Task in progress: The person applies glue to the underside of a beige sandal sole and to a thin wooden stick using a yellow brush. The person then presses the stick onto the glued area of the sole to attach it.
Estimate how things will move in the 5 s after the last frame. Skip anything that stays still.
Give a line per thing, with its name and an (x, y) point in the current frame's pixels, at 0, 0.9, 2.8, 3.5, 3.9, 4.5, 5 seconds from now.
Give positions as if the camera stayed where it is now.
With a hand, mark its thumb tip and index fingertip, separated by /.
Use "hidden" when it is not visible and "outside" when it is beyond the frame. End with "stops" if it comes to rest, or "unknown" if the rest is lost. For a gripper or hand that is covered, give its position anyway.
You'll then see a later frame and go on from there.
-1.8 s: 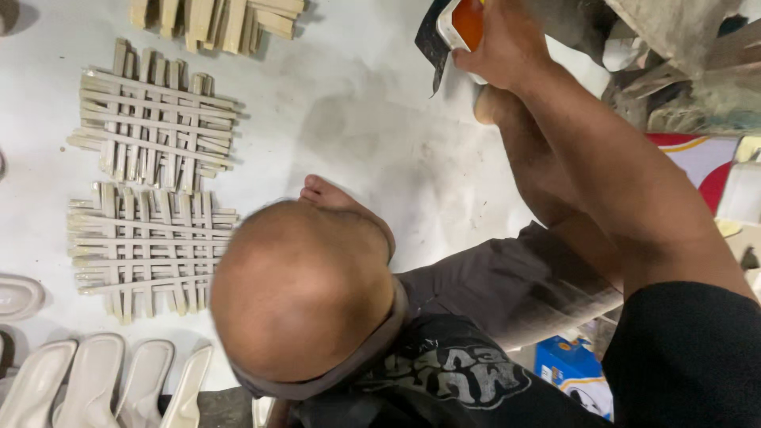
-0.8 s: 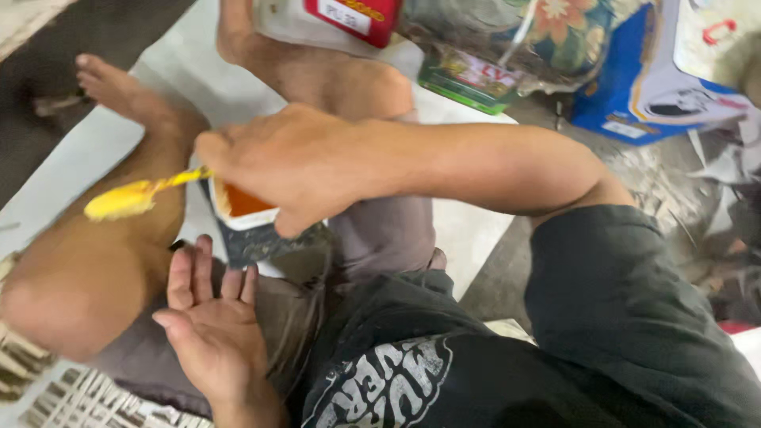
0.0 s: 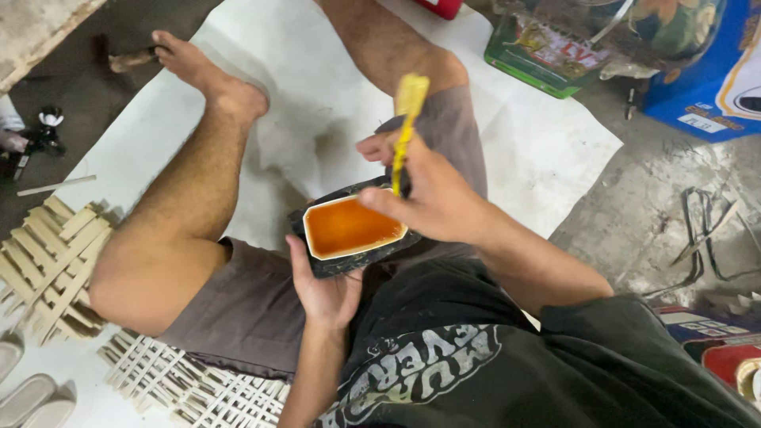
white glue tub on black base: (354, 227) (279, 180) (271, 144) stops
yellow brush: (404, 137) (346, 121) (311, 110) (311, 110) (311, 110) (310, 117) (308, 123)
white plastic jug: hidden hidden hidden hidden outside (79, 306) (14, 408)
left hand: (288, 239)/(326, 208) (226, 208)/(256, 178) (189, 106)/(193, 110) (198, 100)/(203, 105) (209, 84)/(198, 91) (83, 329)/(83, 320) outside
right hand: (363, 202)/(378, 159) (327, 151)/(337, 138) unknown

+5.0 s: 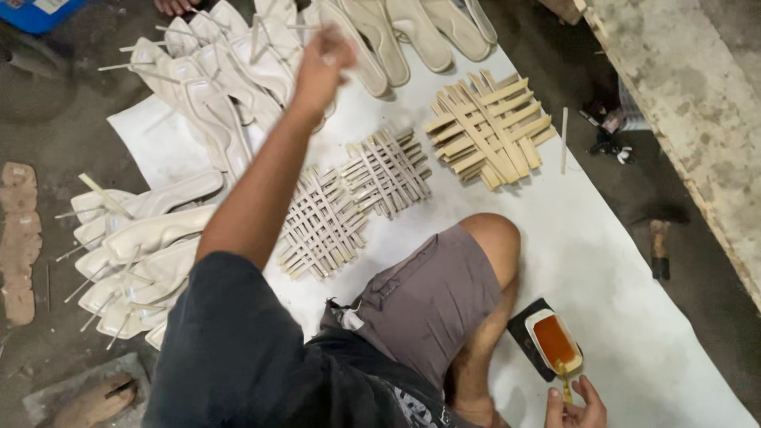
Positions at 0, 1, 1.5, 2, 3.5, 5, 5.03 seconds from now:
yellow brush: (565, 383) (560, 388) (558, 380) (545, 368) outside outside (594, 427)
white plastic jug: (427, 122) outside hidden hidden hidden hidden hidden
beige sandal sole with toe strap: hidden (375, 38) hidden hidden outside (638, 394) (641, 399)
left hand: (352, 56)/(340, 36) (435, 52)/(416, 29) unknown
right hand: (555, 384)/(590, 375) (572, 404)/(580, 400) (575, 390)/(595, 383) (569, 379)/(573, 376) outside outside outside

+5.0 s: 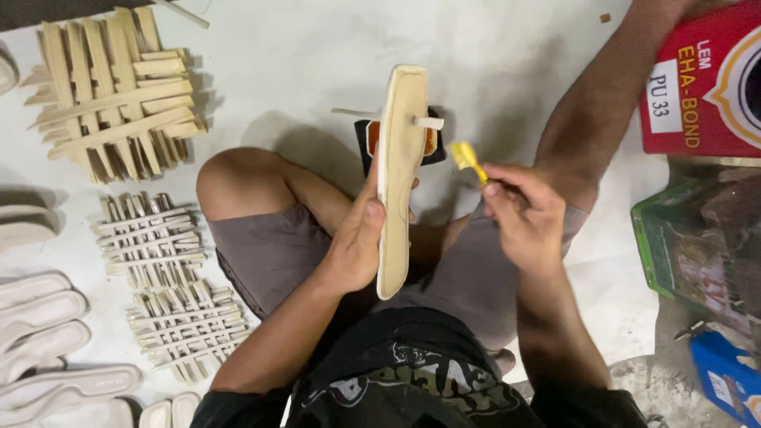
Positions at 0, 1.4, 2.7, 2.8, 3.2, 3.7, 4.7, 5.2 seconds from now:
yellow brush: (478, 171) (442, 207) (436, 141) (431, 142) (473, 178) (464, 175) (427, 244) (423, 215)
beige sandal sole with toe strap: (400, 178) (416, 174) (368, 203) (365, 190) (370, 192) (408, 215) (425, 209) (338, 154)
left hand: (370, 207)/(381, 146) (365, 192)/(391, 138) (335, 208)/(369, 183) (333, 199)/(366, 174) (329, 208)/(370, 169) (375, 233)/(412, 193) (395, 202)/(425, 179) (331, 210)/(313, 147)
right hand: (483, 189)/(480, 171) (459, 221)/(457, 209) (447, 150)/(439, 136) (446, 153)/(436, 139) (480, 190)/(476, 177) (470, 183)/(475, 175) (441, 244)/(431, 242) (435, 230)/(437, 221)

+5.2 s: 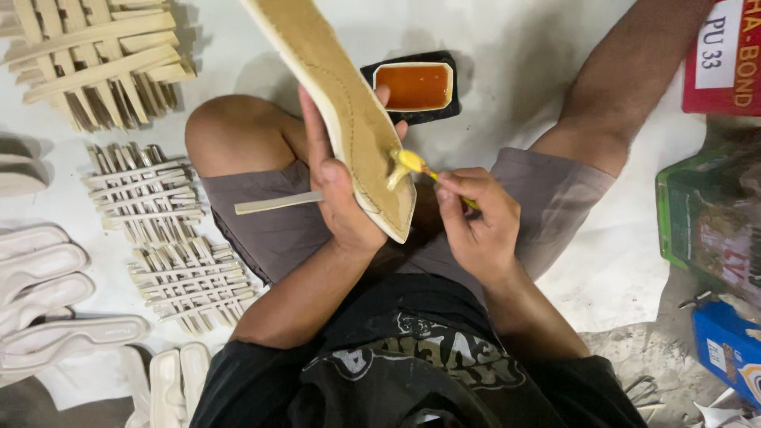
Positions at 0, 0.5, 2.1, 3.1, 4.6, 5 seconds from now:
yellow brush: (434, 176) (467, 171) hidden (493, 111) (497, 160) (506, 178)
beige sandal sole with toe strap: (339, 101) (336, 42) hidden outside hidden hidden
beige sandal sole with toe strap: hidden hidden hidden outside (401, 261) (401, 262)
left hand: (329, 168)/(310, 90) (344, 145)/(316, 55) outside outside (455, 195)/(467, 192) (453, 191)/(465, 195)
right hand: (446, 193)/(449, 183) (440, 185)/(433, 165) (541, 53)/(547, 40) (469, 111)/(470, 99) (518, 171)/(528, 165) (533, 171)/(542, 165)

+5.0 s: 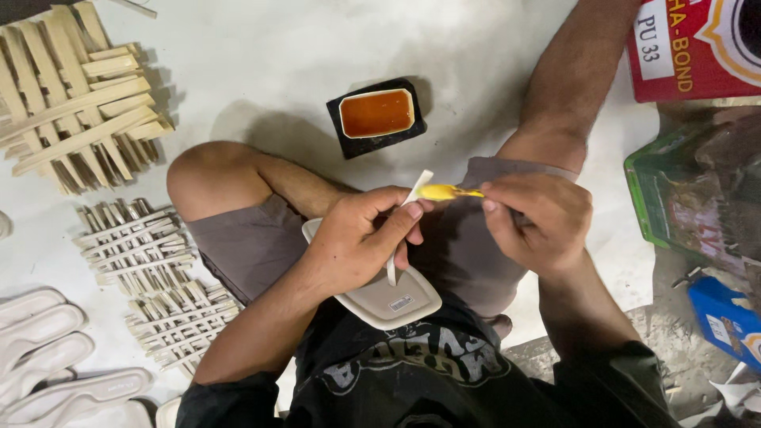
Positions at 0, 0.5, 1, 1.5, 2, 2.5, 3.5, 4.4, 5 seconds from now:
yellow brush: (464, 193) (483, 233) (439, 94) (408, 110) (396, 143) (382, 199) (448, 104) (415, 149) (407, 183)
beige sandal sole with toe strap: (378, 285) (403, 234) (347, 182) (316, 164) (367, 185) (349, 161) (345, 211) (357, 194) (356, 174)
left hand: (416, 212)/(430, 213) (397, 156)/(434, 156) (305, 196)/(359, 175) (279, 171)/(318, 146) (341, 206)/(362, 159) (310, 185)/(346, 142) (273, 192)/(355, 196) (307, 228)/(368, 168) (320, 226)/(360, 154)
right hand: (488, 183)/(492, 178) (445, 228)/(446, 207) (447, 117)/(446, 101) (432, 128)/(421, 118) (414, 165)/(411, 147) (401, 202)/(392, 190) (432, 126)/(425, 107) (434, 161)/(432, 143) (415, 187)/(410, 175)

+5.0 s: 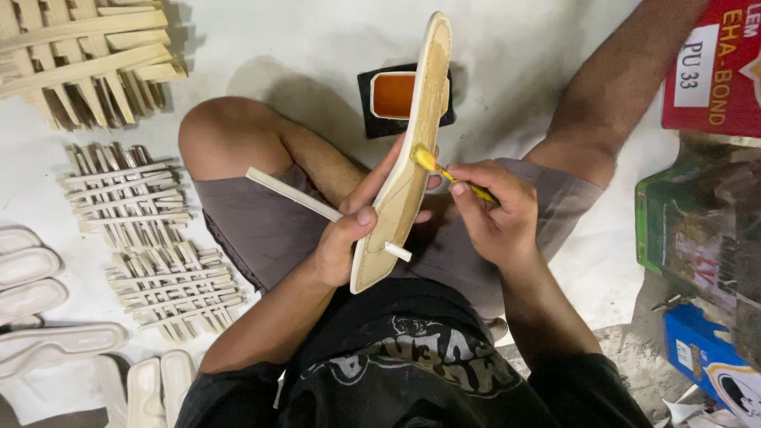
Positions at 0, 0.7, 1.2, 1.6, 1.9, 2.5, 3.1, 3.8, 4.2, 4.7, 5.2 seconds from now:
yellow brush: (449, 177) (417, 211) (417, 176) (466, 172) (518, 138) outside (596, 42) (419, 117) (412, 130) (481, 210) (447, 105)
beige sandal sole with toe strap: (407, 160) (396, 178) (303, 114) (361, 77) outside hidden hidden hidden outside outside hidden
beige sandal sole with toe strap: hidden hidden hidden hidden hidden hidden hidden outside (293, 86) (425, 143) (411, 252)
left hand: (369, 212)/(406, 139) (378, 172)/(415, 146) (299, 168)/(297, 91) (318, 143)/(301, 65) (419, 133)/(448, 89) (460, 135)/(448, 95) (91, 75)/(47, 62) (22, 147)/(9, 145) (329, 198)/(298, 161) (413, 47)/(424, 16) (413, 182)/(442, 175)
right hand: (456, 183)/(455, 169) (439, 207)/(423, 206) (425, 183)/(424, 167) (439, 198)/(425, 176) (484, 135)/(481, 127) outside (573, 45)/(583, 54) (405, 121)/(410, 104) (371, 149)/(376, 121) (452, 200)/(467, 179) (466, 115)/(459, 103)

